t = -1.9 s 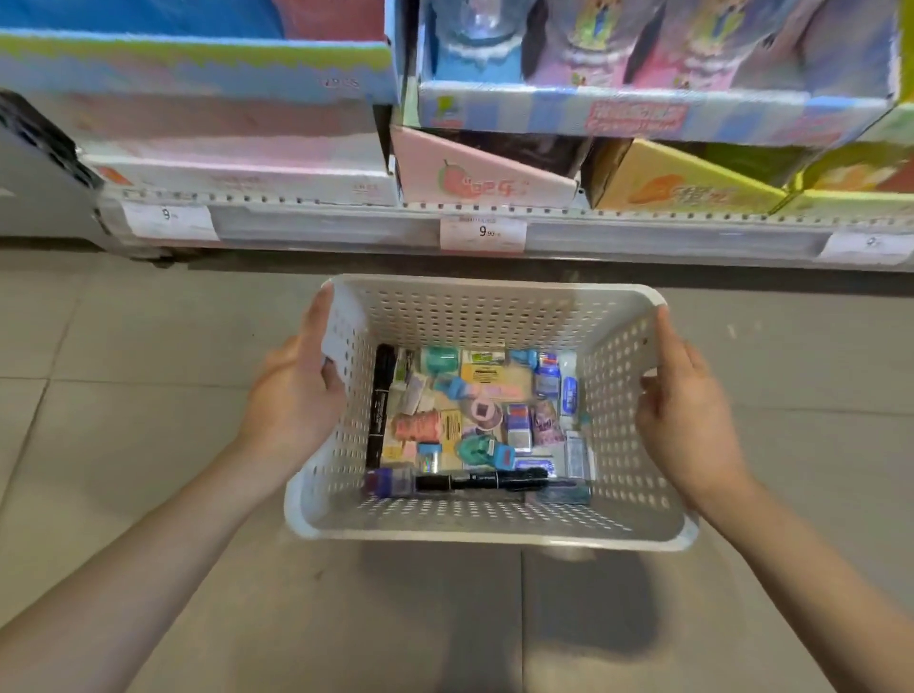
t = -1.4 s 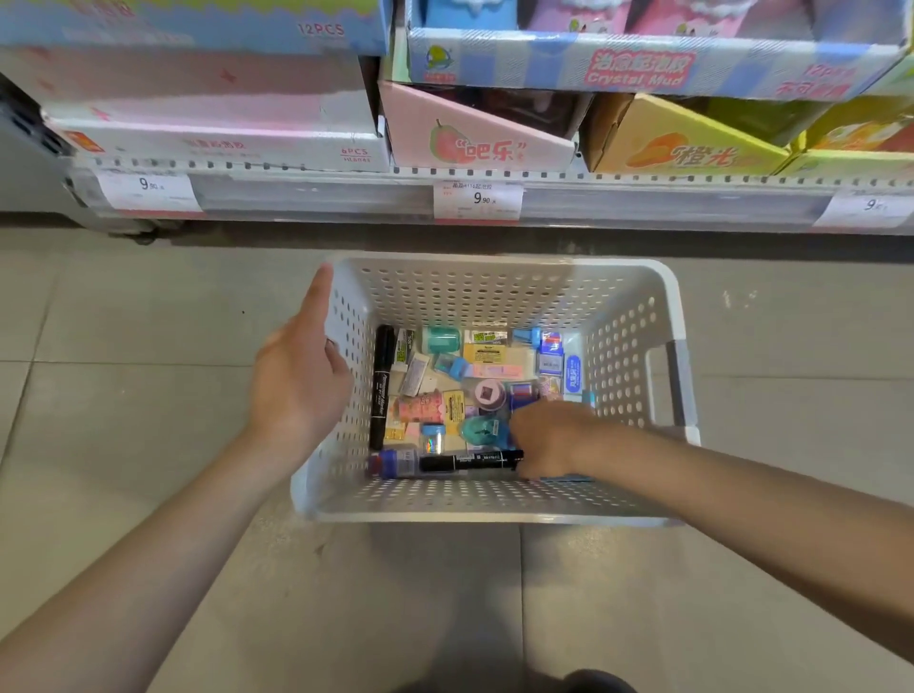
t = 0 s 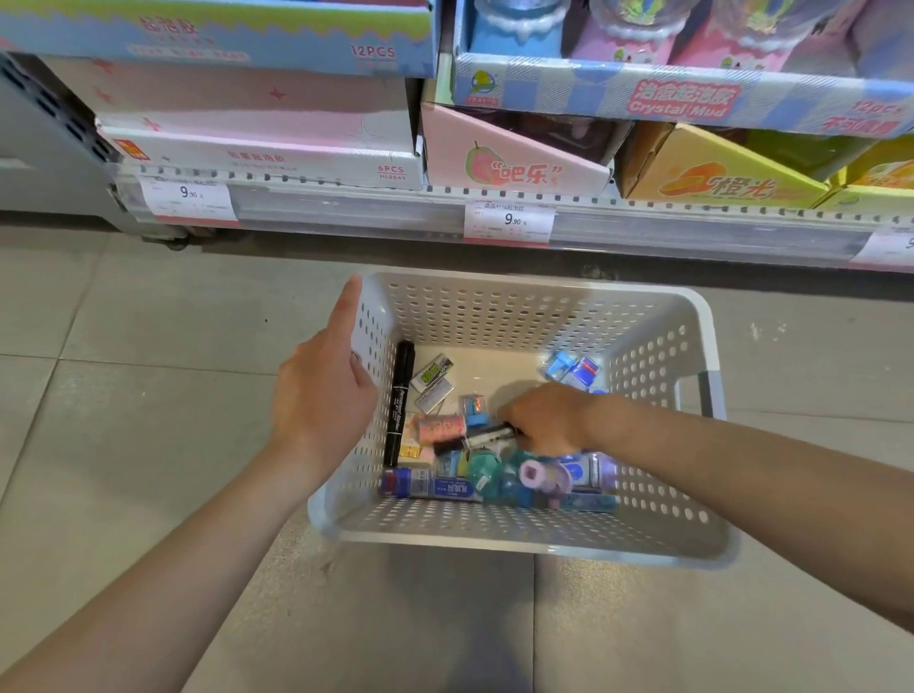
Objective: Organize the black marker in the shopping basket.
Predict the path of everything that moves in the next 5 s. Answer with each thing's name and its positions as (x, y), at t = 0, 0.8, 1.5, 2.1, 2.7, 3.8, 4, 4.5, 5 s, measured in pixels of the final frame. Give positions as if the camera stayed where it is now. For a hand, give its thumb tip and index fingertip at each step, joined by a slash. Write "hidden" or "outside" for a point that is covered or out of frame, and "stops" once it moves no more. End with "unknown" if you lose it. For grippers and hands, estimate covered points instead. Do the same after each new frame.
black marker: (477, 437) (437, 413) (458, 358) (456, 369) (460, 352) stops
black marker: (398, 403) (398, 403) (398, 403) (398, 403) (404, 411) (450, 365) (449, 366) (460, 379) (455, 366)
right hand: (515, 430)/(502, 427) (461, 412)/(438, 394) (504, 384)/(497, 365) (528, 408)/(502, 376) (431, 395)/(411, 391) (507, 365)/(483, 351) (495, 368)/(480, 350) (495, 385)/(535, 377) (489, 374)/(512, 368)

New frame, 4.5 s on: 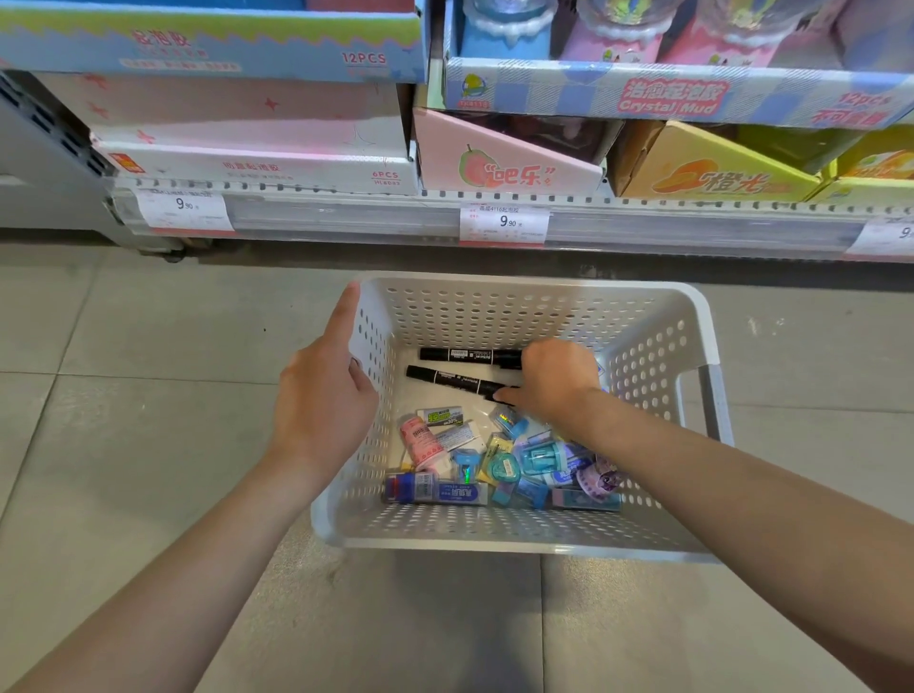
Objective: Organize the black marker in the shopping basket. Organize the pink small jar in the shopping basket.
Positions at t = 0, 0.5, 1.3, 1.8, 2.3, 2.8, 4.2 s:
right hand: (496, 387)/(535, 378) (489, 376)/(512, 370) (559, 374)/(545, 345) (566, 397)/(548, 346) (567, 398)/(548, 362) (553, 415)/(539, 414) (544, 370)/(558, 356)

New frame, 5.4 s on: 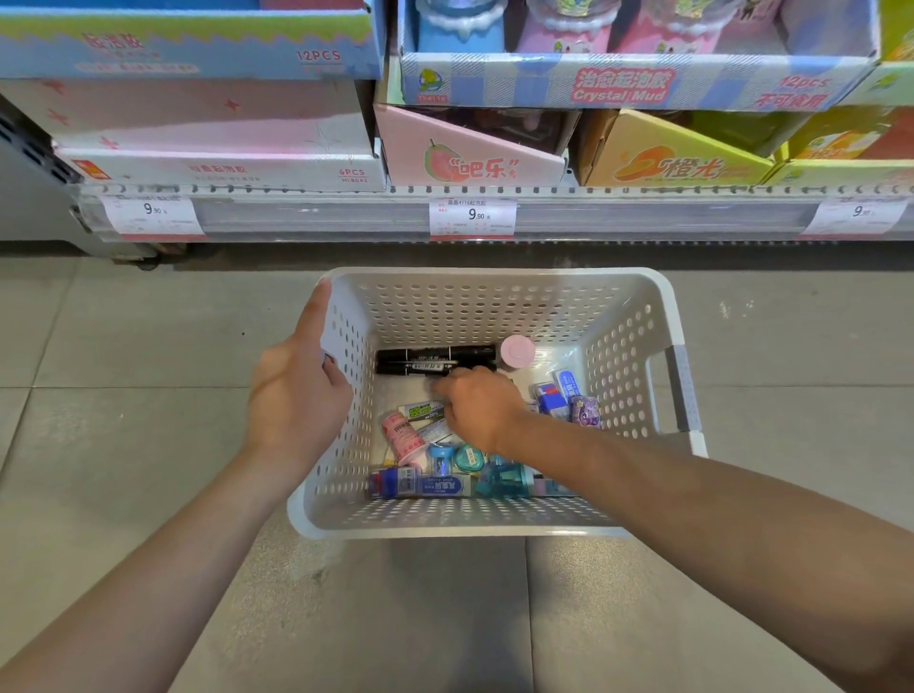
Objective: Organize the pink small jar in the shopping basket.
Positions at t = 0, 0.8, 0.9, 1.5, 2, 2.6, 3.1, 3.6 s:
small pink jar: (404, 439) (393, 428) (412, 407) (563, 351) (552, 348) (542, 350) stops
right hand: (446, 398)/(425, 378) (395, 448)/(383, 405) (403, 418)/(400, 387) (553, 357)/(550, 353) (535, 347)/(549, 349) (539, 352)/(542, 356) (572, 428)/(567, 410) (567, 417)/(566, 393)

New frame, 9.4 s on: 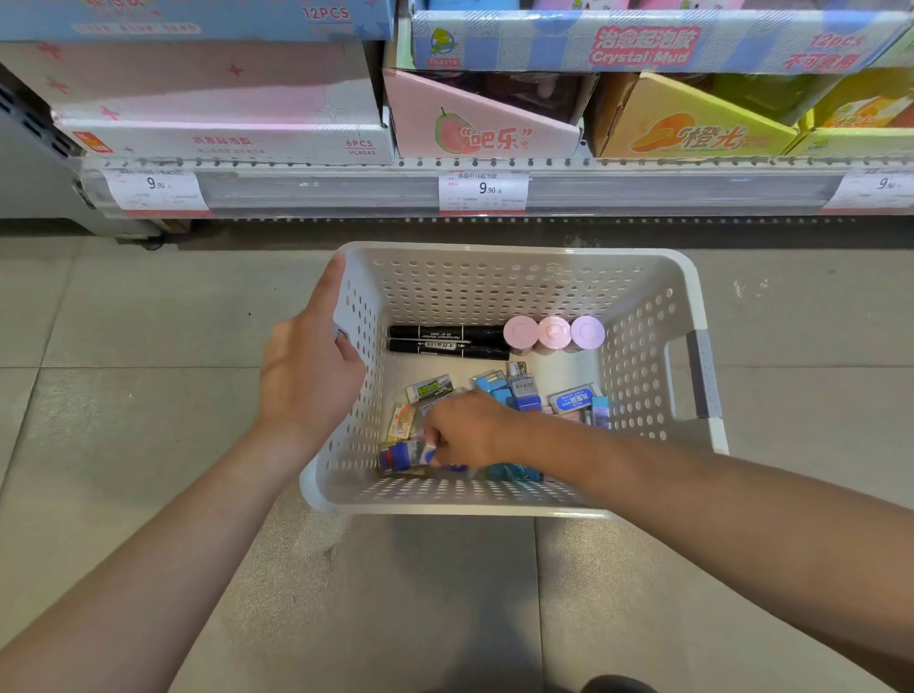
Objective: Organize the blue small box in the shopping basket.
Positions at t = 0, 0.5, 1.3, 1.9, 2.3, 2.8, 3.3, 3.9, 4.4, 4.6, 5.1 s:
small blue-label eraser box: (431, 453) (422, 396) (408, 369) (411, 359) stops
small blue-label eraser box: (573, 399) (573, 399) (573, 399) (573, 399) (526, 394) (469, 387) (413, 381) (406, 378) (404, 385) (402, 381) (410, 383)
right hand: (428, 449)/(429, 431) (427, 398)/(429, 381) (414, 377)/(418, 354) (428, 376)/(435, 367) (521, 375)/(510, 369) (554, 382)/(537, 364) (411, 389)/(429, 364) (431, 385)/(424, 353) (449, 389)/(430, 377) (448, 388)/(432, 381) (441, 364)/(422, 351)

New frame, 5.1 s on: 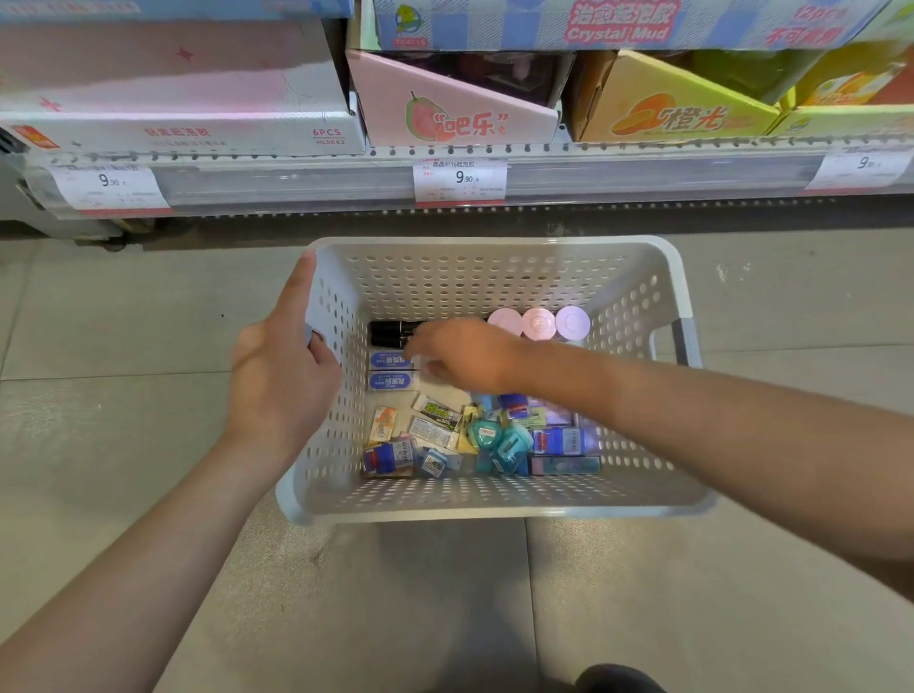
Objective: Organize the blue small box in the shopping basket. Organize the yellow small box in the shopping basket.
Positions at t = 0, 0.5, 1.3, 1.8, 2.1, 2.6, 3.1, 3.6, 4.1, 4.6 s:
small yellow box: hidden (531, 418) (506, 433) (566, 440) (566, 440) (566, 440) (566, 440) (566, 440) hidden hidden
small green and black eraser box: (502, 362) (502, 362) (502, 362) hidden hidden hidden hidden (510, 402) (371, 438) hidden
right hand: (424, 361)/(404, 349) (556, 435)/(543, 408) (524, 424)/(537, 434) (569, 414)/(584, 419) (484, 380)/(470, 376) (510, 387)/(442, 354) (514, 398)/(447, 361) (526, 400)/(509, 388) (398, 431)/(364, 418) (395, 431)/(352, 420)

